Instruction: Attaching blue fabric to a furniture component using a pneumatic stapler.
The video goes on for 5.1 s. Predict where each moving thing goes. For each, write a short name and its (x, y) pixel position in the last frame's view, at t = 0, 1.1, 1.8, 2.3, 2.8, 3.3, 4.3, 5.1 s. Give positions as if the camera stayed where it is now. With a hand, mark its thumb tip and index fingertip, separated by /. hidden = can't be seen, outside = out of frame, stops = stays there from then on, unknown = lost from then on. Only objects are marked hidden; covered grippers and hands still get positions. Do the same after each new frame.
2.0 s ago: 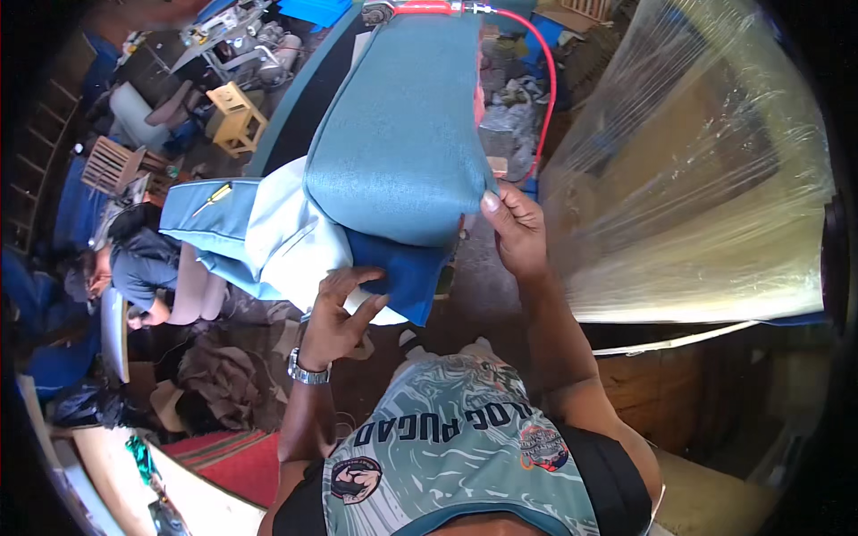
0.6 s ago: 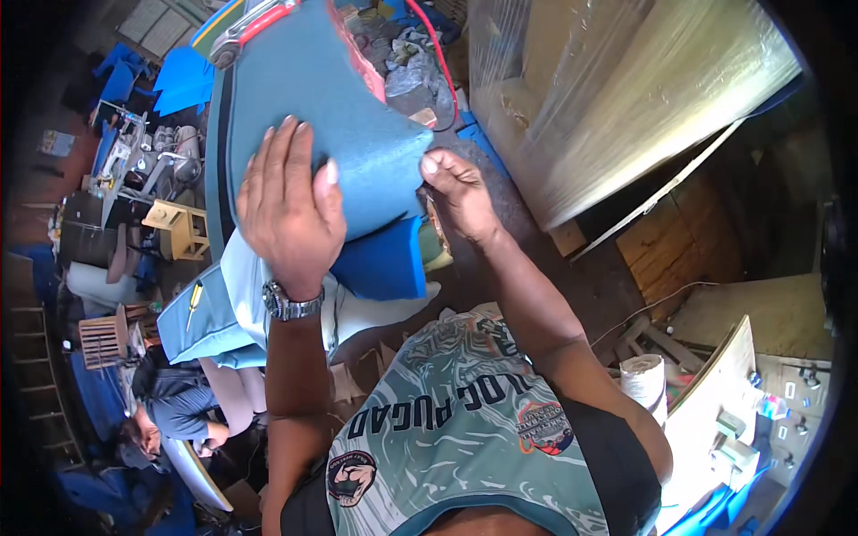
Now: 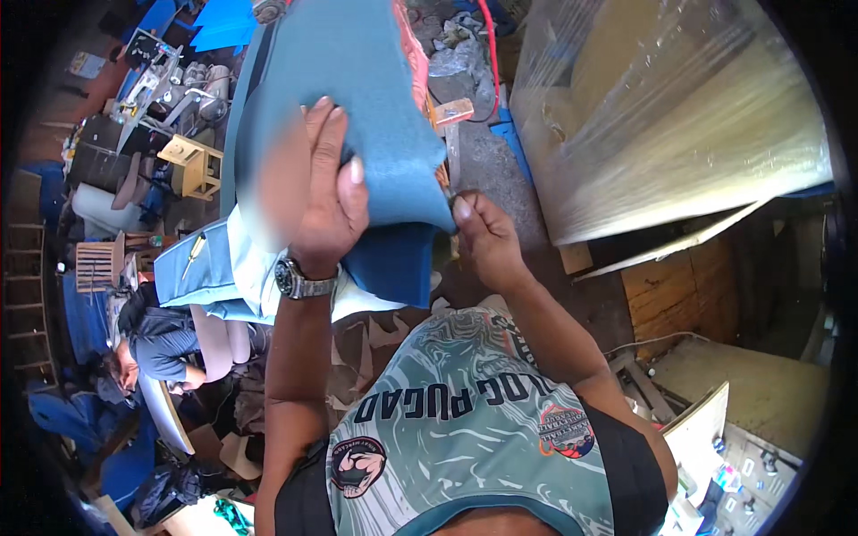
teal blue upholstery fabric cover: (351, 121) (353, 116) (322, 118) (324, 107) (338, 102) (366, 110) (354, 127) (354, 125)
left hand: (350, 157)/(340, 111) (327, 233)/(303, 232) (334, 228)/(327, 228) (339, 229)/(334, 227) (225, 172)/(241, 151) (271, 155)/(296, 125) (319, 233)/(312, 229) (332, 235)/(327, 226)
right hand: (457, 205)/(453, 219) (454, 210)/(453, 197) (315, 223)/(356, 229) (319, 206)/(352, 226) (320, 217)/(351, 231) (333, 299)/(324, 276) (436, 217)/(432, 195) (422, 221)/(432, 212)

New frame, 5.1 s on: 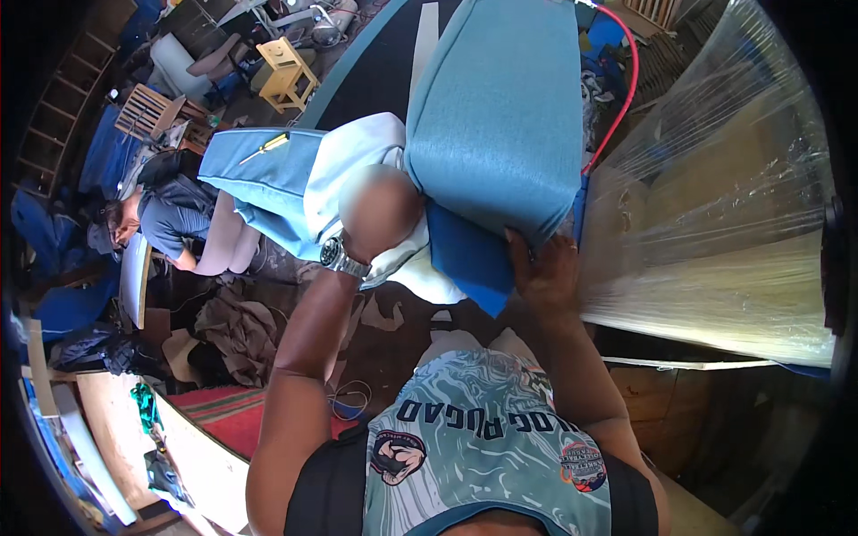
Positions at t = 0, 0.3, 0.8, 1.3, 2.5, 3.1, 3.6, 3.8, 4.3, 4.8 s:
teal blue upholstery fabric cover: (496, 121) (493, 117) (486, 118) (492, 121) (491, 88) (518, 97) (494, 100) (492, 89) (501, 93) (500, 88)
left hand: (421, 202)/(421, 191) (415, 198)/(415, 187) (410, 199)/(408, 193) (432, 211)/(417, 191) (438, 242)/(432, 233) (548, 221)/(547, 209) (531, 239)/(528, 232) (533, 244)/(533, 230) (542, 265)/(537, 258) (543, 261)/(535, 255)
right hand: (511, 232)/(521, 229) (513, 237)/(523, 233) (513, 244)/(526, 233) (525, 246)/(537, 232) (580, 254)/(581, 243) (522, 245)/(530, 226) (519, 248)/(518, 230) (515, 244)/(519, 229) (585, 222)/(574, 206) outside

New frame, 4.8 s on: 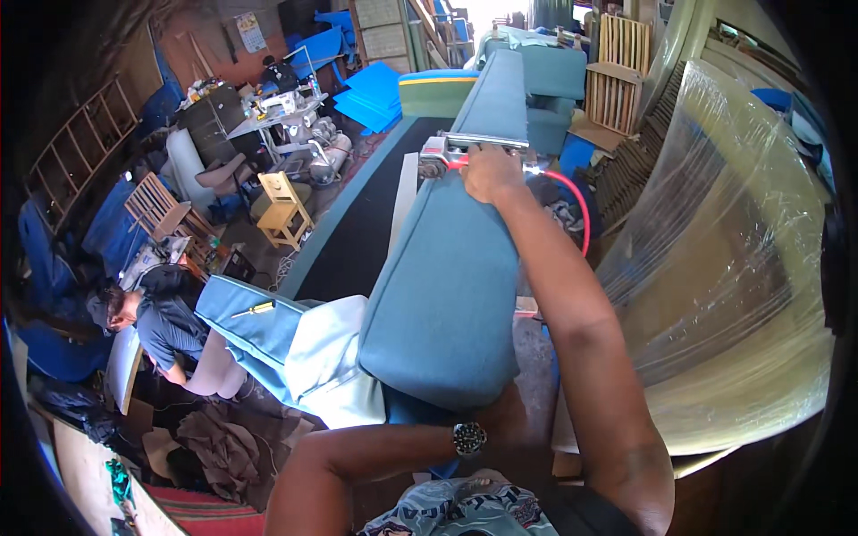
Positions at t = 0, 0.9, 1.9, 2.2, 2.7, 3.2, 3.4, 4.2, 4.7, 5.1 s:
red and silver pneumatic stapler: (469, 155) (573, 424) (495, 444) (520, 434) (546, 237) (473, 133) (464, 146) (469, 153) stops
teal blue upholstery fabric cover: (449, 275) (425, 277) (426, 284) (428, 295) (428, 295) (428, 295) (428, 295) (448, 301) (444, 317) (437, 308)
left hand: (500, 418)/(493, 413) (473, 376)/(459, 376) (489, 366)/(477, 361) (565, 376)/(574, 360) (285, 438)/(301, 431) (256, 466)/(271, 470) (253, 458)/(267, 462) (322, 307)/(371, 287) (289, 354)/(336, 346) (334, 333)/(346, 333)
right hand: (467, 170)/(476, 155) (573, 422)/(562, 425) (518, 429)/(491, 436) (532, 419)/(509, 426) (544, 258)/(557, 200) (483, 149)/(486, 125) (470, 156)/(475, 134) (542, 327)/(512, 343) (508, 344)/(493, 326) (524, 322)/(507, 326)

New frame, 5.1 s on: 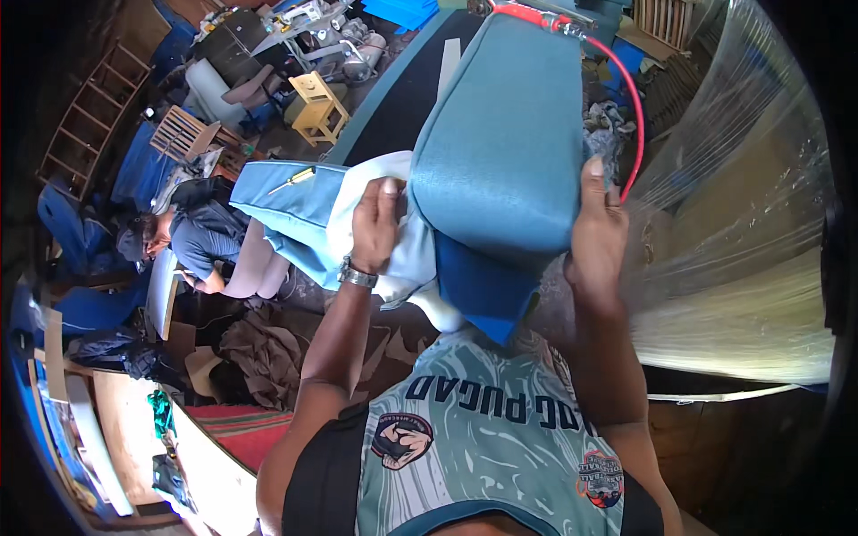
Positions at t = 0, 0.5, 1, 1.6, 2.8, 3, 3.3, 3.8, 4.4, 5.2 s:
red and silver pneumatic stapler: (526, 13) (526, 13) (526, 13) (526, 13) (526, 13) (526, 13) (526, 13) (526, 13) (526, 13) (579, 25)
teal blue upholstery fabric cover: (499, 147) (509, 149) (530, 146) (526, 150) (505, 111) (506, 123) (502, 123) (509, 134) (519, 122) (494, 135)
left hand: (384, 186)/(397, 189) (394, 202)/(397, 199) (335, 173)/(369, 167) (326, 120)/(356, 104) (546, 226)/(535, 165) (558, 262)/(562, 217) (555, 234)/(545, 186) (535, 265)/(498, 227) (554, 234)/(505, 190) (534, 233)/(496, 195)
right hand: (596, 161)/(574, 174) (604, 185)/(580, 179) (642, 214)/(618, 205) (621, 227)/(605, 220) (582, 185)/(559, 202) (595, 188)/(563, 194) (592, 193)/(562, 192) (562, 249)/(543, 223) (560, 239)/(546, 223) (593, 51)/(583, 41)

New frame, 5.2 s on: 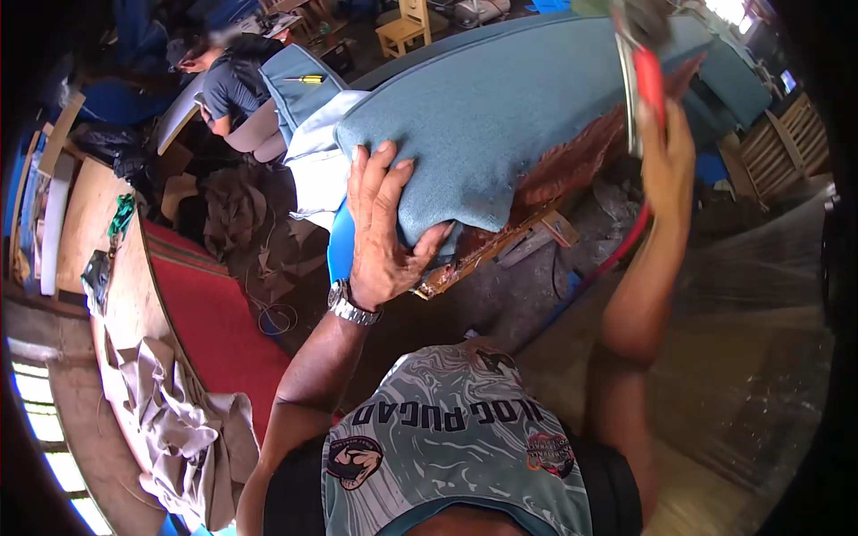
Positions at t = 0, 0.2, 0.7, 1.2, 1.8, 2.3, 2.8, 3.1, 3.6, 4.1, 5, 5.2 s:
red and silver pneumatic stapler: (643, 74) (648, 250) (503, 299) (493, 294) (671, 113) (628, 31) stops
teal blue upholstery fabric cover: (476, 121) (508, 118) (502, 124) (496, 127) (496, 121) (501, 108) (501, 108) (510, 136) (490, 101) (519, 124) (504, 130) (502, 130)
left hand: (442, 225)/(409, 166) (458, 222)/(427, 157) (452, 217)/(423, 156) (440, 226)/(420, 159) (449, 255)/(405, 166) (428, 267)/(405, 186) (381, 28)/(437, 52) (499, 50)/(520, 73) (439, 15)/(509, 42) (485, 70)/(509, 86) (528, 60)/(553, 55) (551, 65)/(570, 55)
right hand: (638, 106)/(642, 94) (597, 295)/(621, 267) (479, 362)/(518, 281) (483, 331)/(486, 283) (664, 132)/(680, 115) (620, 31)/(630, 25) (630, 193)/(604, 186) (579, 239)/(543, 220) (575, 210)/(563, 192) (584, 244)/(571, 231) (571, 222)/(563, 214) (566, 198)/(545, 188)

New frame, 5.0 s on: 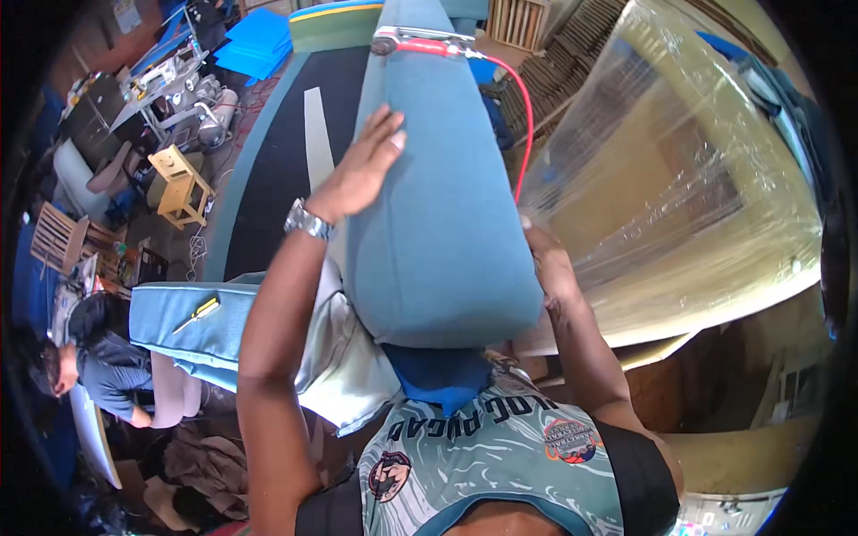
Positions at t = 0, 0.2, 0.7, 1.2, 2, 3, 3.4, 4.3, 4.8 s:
red and silver pneumatic stapler: (418, 43) (418, 43) (418, 43) (416, 46) (412, 52) (525, 188) (506, 233) (503, 239) (398, 77)
teal blue upholstery fabric cover: (440, 214) (433, 216) (447, 187) (410, 207) (425, 170) (421, 154) (413, 156) (406, 142) (402, 200)
left hand: (404, 141)/(398, 118) (415, 130)/(404, 106) (473, 203)/(452, 157) (417, 148)/(394, 120) (475, 262)/(486, 186) (476, 256)/(475, 180) (468, 257)/(476, 177) (478, 270)/(474, 175) (600, 360)/(577, 291)
right hand: (526, 226)/(507, 226) (512, 216)/(485, 224) (489, 237)/(476, 256) (470, 246)/(458, 263) (455, 47)/(449, 29) (542, 197)/(536, 203) (544, 256)/(526, 237) (542, 259)/(530, 226) (402, 97)/(390, 69)

